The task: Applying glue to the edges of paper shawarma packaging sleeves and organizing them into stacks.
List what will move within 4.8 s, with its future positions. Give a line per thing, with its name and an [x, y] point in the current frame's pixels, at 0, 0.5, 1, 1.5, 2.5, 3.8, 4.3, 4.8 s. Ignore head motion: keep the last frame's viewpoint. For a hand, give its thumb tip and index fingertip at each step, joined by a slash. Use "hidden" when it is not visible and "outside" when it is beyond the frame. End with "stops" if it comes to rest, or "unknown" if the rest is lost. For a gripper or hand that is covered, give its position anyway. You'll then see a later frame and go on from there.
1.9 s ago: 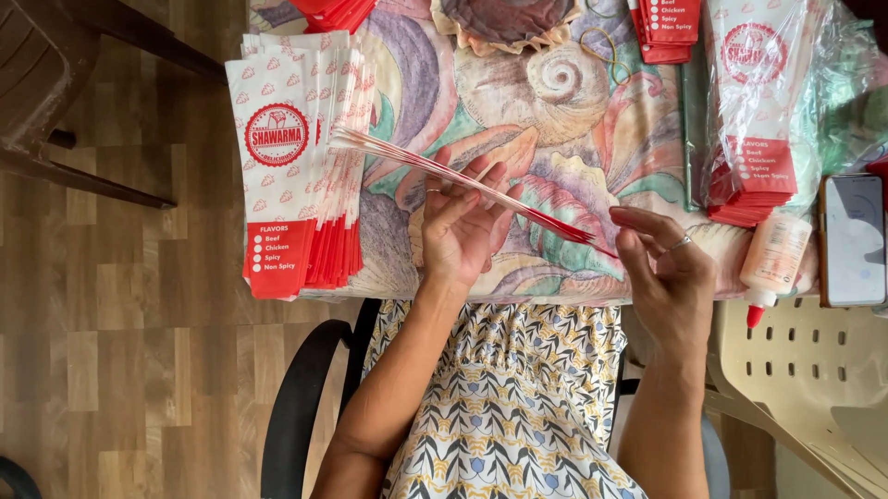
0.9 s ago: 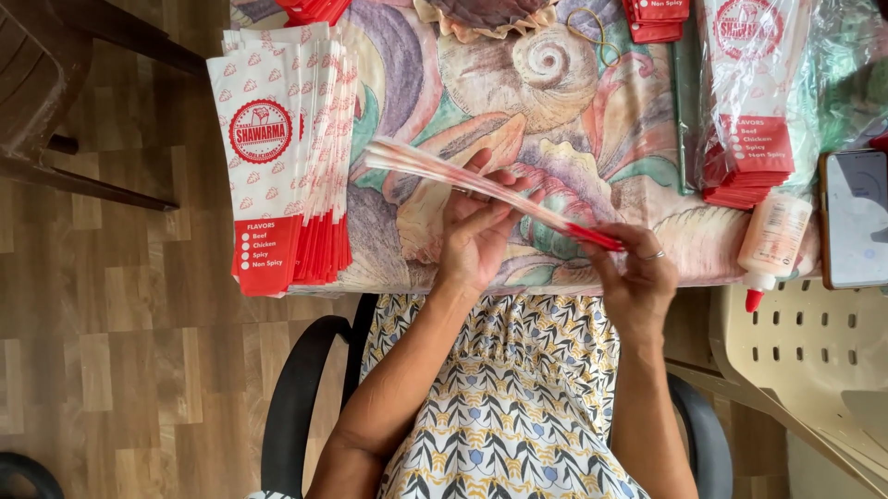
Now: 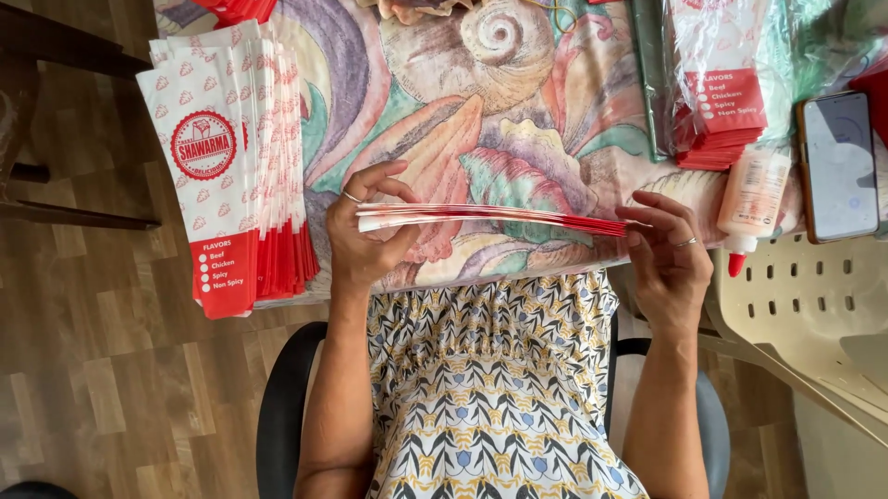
bunch of red and white shawarma sleeves: [491, 213] [495, 218] [494, 214] [494, 214] [452, 305] [554, 328] [530, 369] [542, 334]
left hand: [425, 216]/[406, 163] [430, 223]/[411, 170] [428, 217]/[416, 170] [430, 221]/[412, 168] [615, 387]/[573, 351] [551, 324]/[547, 314] [524, 341]/[547, 318] [549, 343]/[547, 262]
right hand: [631, 228]/[632, 210] [625, 216]/[625, 214] [608, 237]/[621, 208] [583, 244]/[643, 179] [597, 369]/[649, 349] [562, 341]/[557, 314] [573, 350]/[563, 345] [583, 302]/[569, 282]

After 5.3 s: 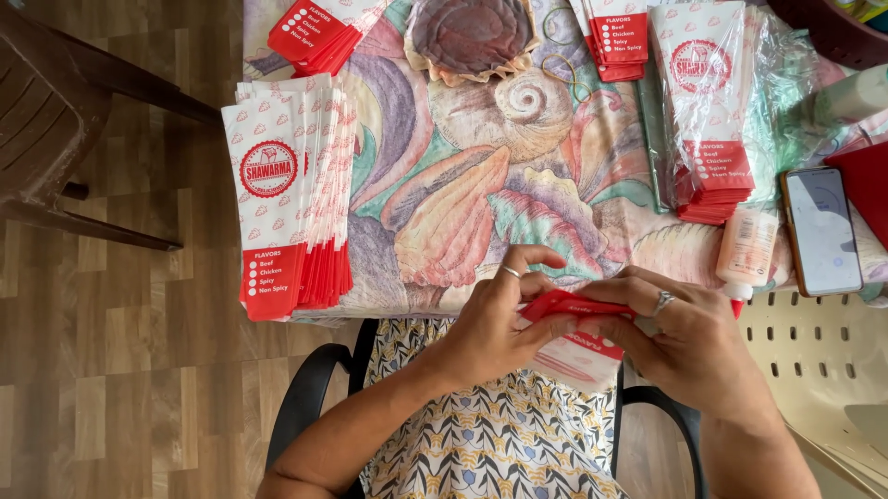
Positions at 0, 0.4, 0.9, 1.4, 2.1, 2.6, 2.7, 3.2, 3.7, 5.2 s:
bunch of red and white shawarma sleeves: [572, 340] [576, 253] [533, 237] [540, 208] [523, 234] [530, 232] [529, 232] [518, 203] [649, 8] [618, 45]
red and white shawarma sleeve: [269, 202] [269, 202] [269, 202] [269, 202] [269, 202] [269, 202] [269, 202] [269, 202] [271, 193] [523, 166]
left hand: [573, 332]/[557, 274] [460, 255]/[457, 227] [455, 285]/[440, 167] [458, 223]/[448, 185] [473, 237]/[451, 199] [475, 232]/[458, 202] [474, 230]/[457, 204] [394, 192]/[375, 171] [285, 243]/[265, 203] [465, 241]/[440, 209]
right hand: [591, 315]/[583, 287] [674, 243]/[710, 234] [634, 244]/[647, 238] [625, 249]/[635, 242] [579, 260]/[615, 221] [621, 271]/[650, 230] [615, 265]/[643, 232] [626, 225]/[641, 212] [661, 13]/[686, 13] [534, 250]/[521, 215]

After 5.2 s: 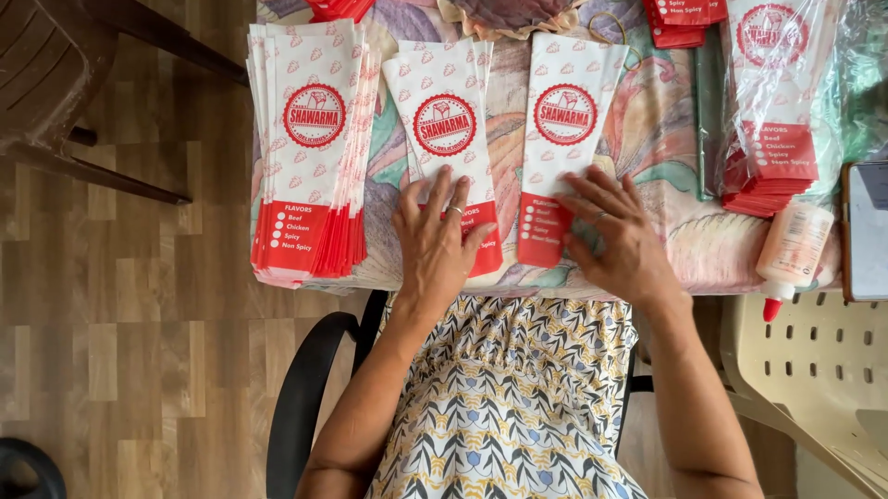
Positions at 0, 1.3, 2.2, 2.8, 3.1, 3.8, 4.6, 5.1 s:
red and white shawarma sleeve: [561, 144] [592, 154] [616, 156] [605, 161] stops
red and white shawarma sleeve: [450, 152] [454, 157] [454, 157] [434, 161] [439, 156] [392, 139] [470, 147] [491, 137]
red and white shawarma sleeve: hidden hidden hidden hidden hidden [445, 155] [522, 139] [548, 147]
left hand: [490, 223]/[465, 186] [571, 270]/[575, 246] [558, 228]/[558, 211] [462, 225]/[401, 188] [430, 219]/[393, 181] [385, 197]/[378, 170] [456, 205]/[440, 165] [511, 199]/[521, 168]
right hand: [563, 237]/[553, 198] [598, 276]/[603, 274] [568, 270]/[576, 243] [590, 274]/[589, 251] [597, 271]/[589, 250] [437, 288]/[436, 260] [550, 263]/[567, 245] [547, 273]/[549, 247]

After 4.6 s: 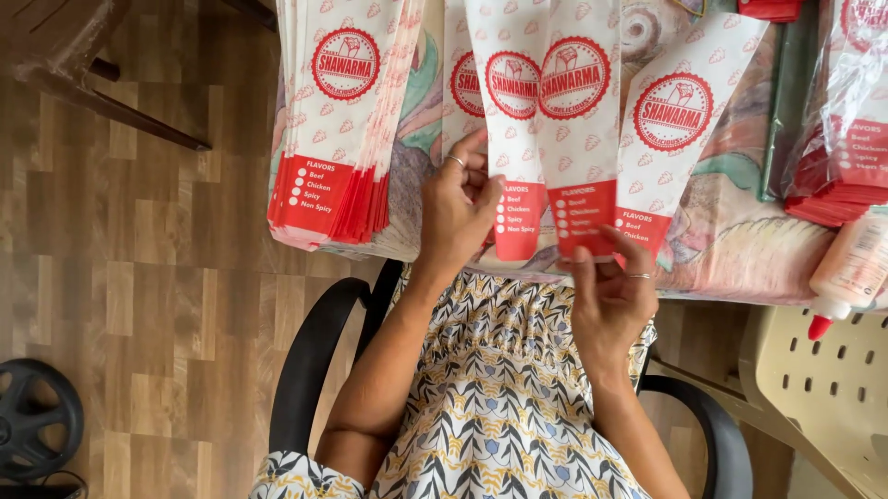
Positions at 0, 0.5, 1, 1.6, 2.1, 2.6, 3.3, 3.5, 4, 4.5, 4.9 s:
red and white shawarma sleeve: [666, 140] [666, 140] [677, 139] [686, 128] [690, 126] [692, 125] [695, 128] [696, 126] [761, 138] [757, 132] [763, 129]
red and white shawarma sleeve: [515, 115] [539, 105] stops
red and white shawarma sleeve: [577, 111] [604, 123] [609, 122] [609, 122] [609, 122] [609, 122] [609, 122] [609, 122] [604, 127] [635, 128] [638, 132]
left hand: [493, 178]/[481, 132] [555, 177]/[572, 144] [618, 277]/[626, 266] [632, 276]/[630, 267] [630, 273]/[630, 267] [635, 258]/[635, 254] [625, 258]/[640, 247] [627, 261]/[648, 255] [582, 252]/[609, 238] [621, 261]/[626, 247] [603, 277]/[605, 265]
right hand: [589, 252]/[611, 234] [584, 263]/[591, 235] [635, 276]/[633, 268] [658, 265]/[660, 265] [658, 264]/[662, 265] [654, 255]/[667, 259] [658, 255]/[671, 247] [676, 255]/[672, 242] [704, 268]/[696, 245] [686, 265]/[682, 248] [623, 271]/[626, 265]

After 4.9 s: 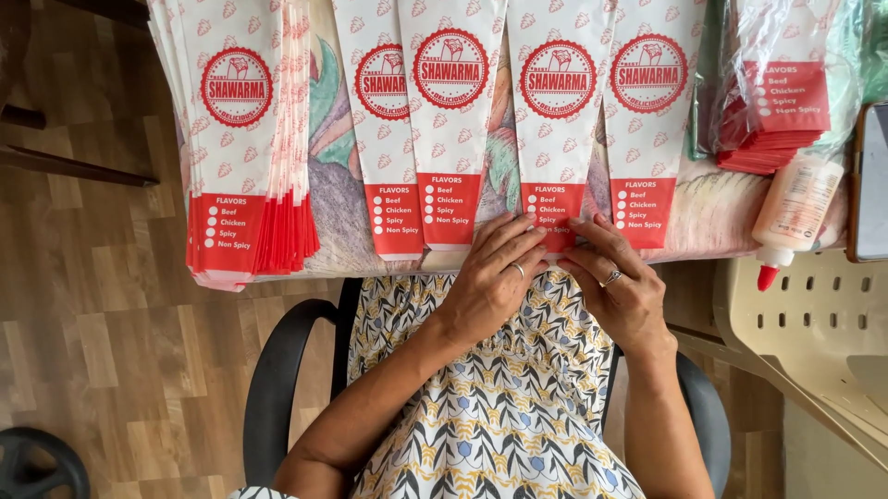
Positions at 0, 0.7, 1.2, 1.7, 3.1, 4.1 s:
red and white shawarma sleeve: [450, 103] [450, 103] [450, 103] [450, 103] [476, 105] [530, 113]
red and white shawarma sleeve: [555, 112] [557, 113] [558, 111] [556, 112] [589, 111] [589, 111]
left hand: [547, 266]/[547, 253] [545, 257]/[541, 253] [543, 247]/[538, 248] [533, 247]/[541, 234] [472, 237]/[497, 192] [521, 267]/[521, 256]
right hand: [561, 259]/[563, 253] [560, 251]/[567, 251] [560, 243]/[574, 245] [570, 245]/[574, 235] [590, 246]/[591, 220] [538, 261]/[538, 248]

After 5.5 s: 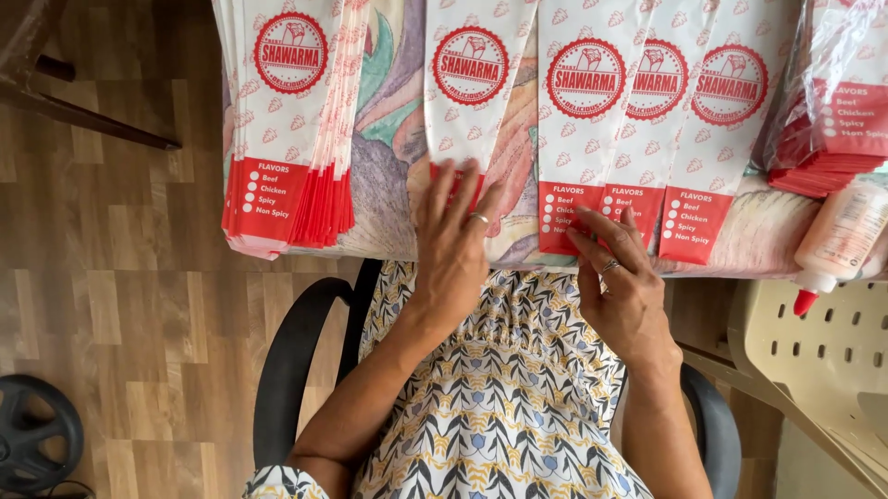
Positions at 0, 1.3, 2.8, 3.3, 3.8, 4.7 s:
red and white shawarma sleeve: [465, 100] [509, 108] [508, 110] [508, 111] [501, 111] [494, 118]
red and white shawarma sleeve: [283, 89] [283, 89] [283, 89] [283, 89] [283, 89] [315, 100]
left hand: [467, 233]/[500, 193] [526, 231]/[514, 202] [498, 250]/[494, 244] [500, 244]/[493, 240] [458, 237]/[476, 235] [330, 189]/[284, 180]
right hand: [586, 256]/[566, 232] [594, 257]/[567, 237] [515, 250]/[516, 249] [514, 241]/[522, 244] [519, 246]/[512, 241] [517, 255]/[500, 245]

